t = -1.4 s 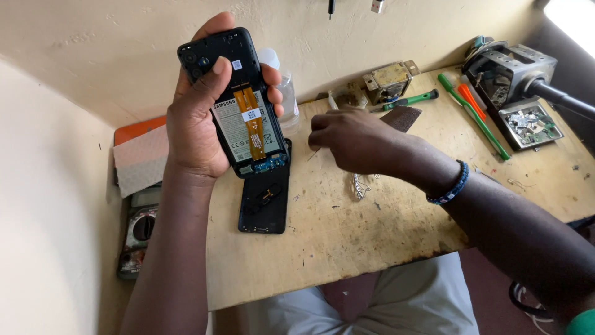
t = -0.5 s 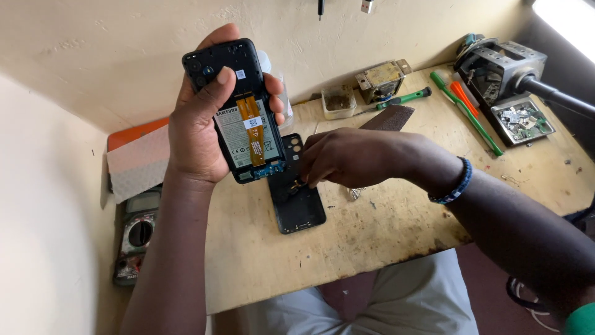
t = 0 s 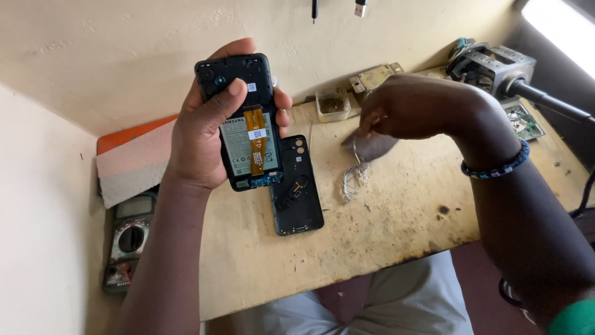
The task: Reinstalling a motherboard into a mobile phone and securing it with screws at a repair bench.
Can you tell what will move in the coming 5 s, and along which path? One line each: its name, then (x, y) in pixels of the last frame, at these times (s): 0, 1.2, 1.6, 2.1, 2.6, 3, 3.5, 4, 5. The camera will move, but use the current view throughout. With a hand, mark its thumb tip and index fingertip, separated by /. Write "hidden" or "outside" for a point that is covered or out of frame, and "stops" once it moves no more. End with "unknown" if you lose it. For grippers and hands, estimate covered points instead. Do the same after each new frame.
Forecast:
opened Samsung phone: (241, 122) (209, 112) (218, 117) (226, 121) (230, 125) (236, 147) (248, 146) (265, 146) (266, 145)
green and black screwdriver: hidden (317, 121) (304, 121) (305, 125) (306, 124) (318, 112) (337, 84) (342, 76) (345, 74)
left hand: (243, 87)/(252, 49) (196, 75)/(208, 36) (207, 78)/(218, 44) (223, 84)/(231, 49) (228, 86)/(238, 53) (260, 116)/(273, 123) (273, 120)/(278, 123) (295, 126)/(302, 105) (292, 118)/(299, 104)
right hand: (375, 125)/(361, 136) (331, 121)/(324, 112) (307, 107)/(305, 107) (305, 113)/(304, 109) (307, 110)/(306, 108) (321, 96)/(318, 92) (352, 64)/(353, 54) (358, 57)/(359, 49) (360, 54)/(363, 44)

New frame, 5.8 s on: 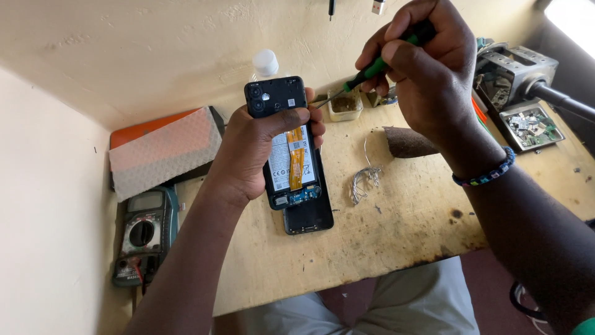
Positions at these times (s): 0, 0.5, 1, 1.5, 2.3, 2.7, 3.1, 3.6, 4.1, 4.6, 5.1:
opened Samsung phone: (284, 142) (294, 147) (294, 147) (295, 147) (290, 145) (287, 146) (286, 143) (283, 142) (255, 127) (260, 130) (297, 152)
green and black screwdriver: (371, 71) (381, 78) (367, 85) (364, 80) (356, 88) (352, 83) (361, 80) (364, 69) (340, 108) (341, 105) (357, 69)
left hand: (309, 116)/(316, 98) (311, 117)/(318, 87) (313, 120)/(318, 86) (311, 115)/(320, 87) (250, 71)/(315, 86) (249, 71)/(311, 87) (244, 68)/(310, 84) (243, 68)/(308, 82) (194, 55)/(281, 62) (203, 57)/(286, 64) (233, 77)/(330, 95)
right hand: (388, 53)/(396, 37) (382, 74)/(406, 68) (366, 81)/(386, 79) (365, 66)/(366, 65) (351, 85)/(345, 70) (342, 66)/(353, 62) (350, 75)/(355, 69) (341, 74)/(369, 43) (322, 120)/(331, 112) (326, 103)/(339, 97) (353, 73)/(379, 48)

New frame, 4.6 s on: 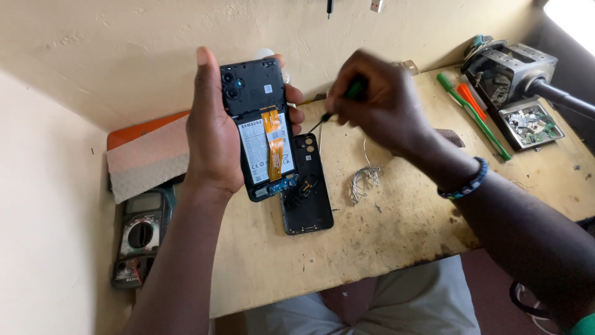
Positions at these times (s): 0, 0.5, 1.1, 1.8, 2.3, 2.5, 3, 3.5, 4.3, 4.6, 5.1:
opened Samsung phone: (259, 129) (297, 151) stops
green and black screwdriver: (340, 103) (356, 66) (338, 91) (339, 92) (342, 97) (342, 96) (338, 113) (319, 132) (303, 132) (306, 129) (327, 134)
left hand: (200, 56)/(285, 62) (231, 76)/(329, 93) (237, 79)/(334, 103) (238, 79)/(330, 104) (237, 77)/(330, 105) (237, 77)/(328, 104) (242, 79)/(325, 108) (243, 81)/(317, 99) (237, 80)/(305, 78) (239, 81)/(314, 97) (237, 77)/(318, 86)
right hand: (326, 102)/(338, 95) (353, 70)/(378, 45) (333, 89)/(356, 68) (333, 96)/(357, 73) (332, 102)/(359, 82) (332, 102)/(359, 82) (324, 123)/(353, 107) (327, 137)/(333, 134) (310, 144)/(313, 136) (308, 141)/(319, 127) (319, 138)/(319, 122)

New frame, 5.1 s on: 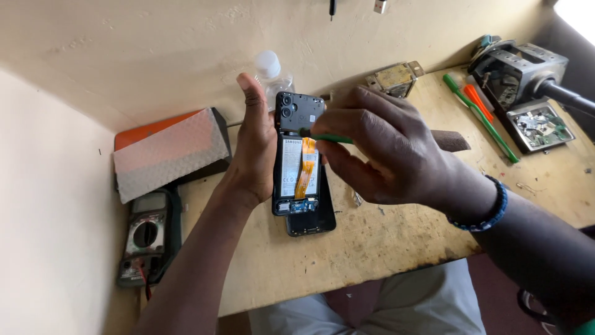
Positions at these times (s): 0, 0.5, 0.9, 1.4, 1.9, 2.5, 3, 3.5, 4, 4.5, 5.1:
opened Samsung phone: (297, 154) (294, 152) (297, 151) (247, 133) (242, 132) (246, 133) (251, 135) (253, 135) (253, 135) (252, 135) (258, 139)
green and black screwdriver: (327, 137) (326, 133) (334, 119) (337, 108) (323, 143) (320, 137) (326, 142) (320, 149) (328, 137) (319, 147) (347, 111)
left hand: (238, 79)/(319, 88) (232, 80)/(312, 79) (237, 82)/(323, 108) (163, 58)/(285, 86) (157, 59)/(279, 83) (163, 60)/(286, 83) (171, 63)/(291, 85) (172, 60)/(292, 85) (175, 61)/(295, 85) (171, 60)/(291, 86) (191, 62)/(299, 90)
right hand: (319, 141)/(319, 124) (317, 144)/(321, 119) (317, 135)/(337, 106) (326, 116)/(337, 93) (320, 153)/(316, 130) (307, 156)/(313, 132) (321, 151)/(321, 128) (314, 159)/(315, 136) (324, 140)/(329, 116) (317, 157)/(317, 135) (341, 111)/(354, 84)

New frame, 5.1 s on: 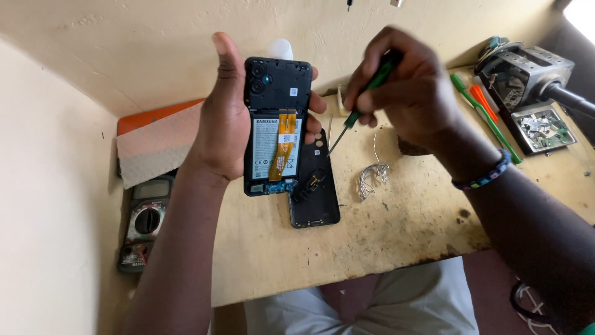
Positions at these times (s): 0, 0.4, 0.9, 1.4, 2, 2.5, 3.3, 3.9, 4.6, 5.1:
opened Samsung phone: (276, 127) (304, 144) (311, 152) (311, 152) (311, 151) (309, 146) (298, 132) (297, 133) (304, 137) (304, 137)
green and black screwdriver: (363, 103) (383, 56) (367, 64) (368, 64) (368, 65) (395, 54) (393, 61) (401, 63) (400, 61) (386, 81)
left hand: (216, 43)/(317, 79) (273, 61)/(329, 80) (275, 67)/(346, 90) (275, 66)/(344, 92) (280, 66)/(346, 91) (297, 65)/(345, 101) (325, 100)/(327, 81) (326, 98)/(322, 82) (322, 96)/(322, 61) (323, 98)/(326, 65)
right hand: (357, 104)/(373, 76) (391, 56)/(413, 32) (371, 71)/(397, 46) (369, 77)/(398, 45) (369, 75)/(398, 45) (406, 60)/(424, 32) (399, 70)/(421, 39) (392, 79)/(429, 45) (383, 65)/(428, 48) (373, 82)/(409, 79)

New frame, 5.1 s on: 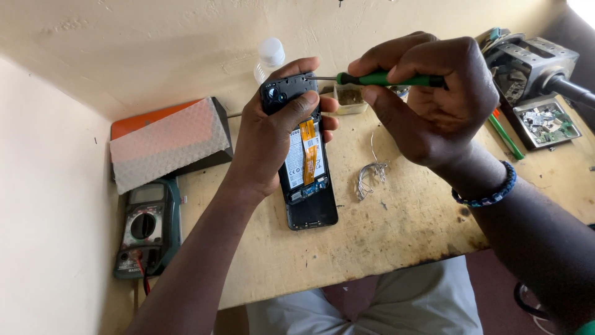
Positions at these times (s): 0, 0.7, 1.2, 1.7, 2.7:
opened Samsung phone: (297, 138) (297, 139) (291, 138) (291, 141) (278, 132)
green and black screwdriver: (377, 79) (371, 80) (361, 76) (358, 83) (390, 50)
left hand: (314, 97)/(317, 63) (315, 97)/(319, 66) (309, 94)/(315, 67) (310, 96)/(316, 71) (297, 89)/(306, 55)
right hand: (364, 80)/(400, 77) (359, 84)/(392, 78) (357, 62)/(372, 63) (342, 76)/(364, 68) (383, 36)/(415, 40)

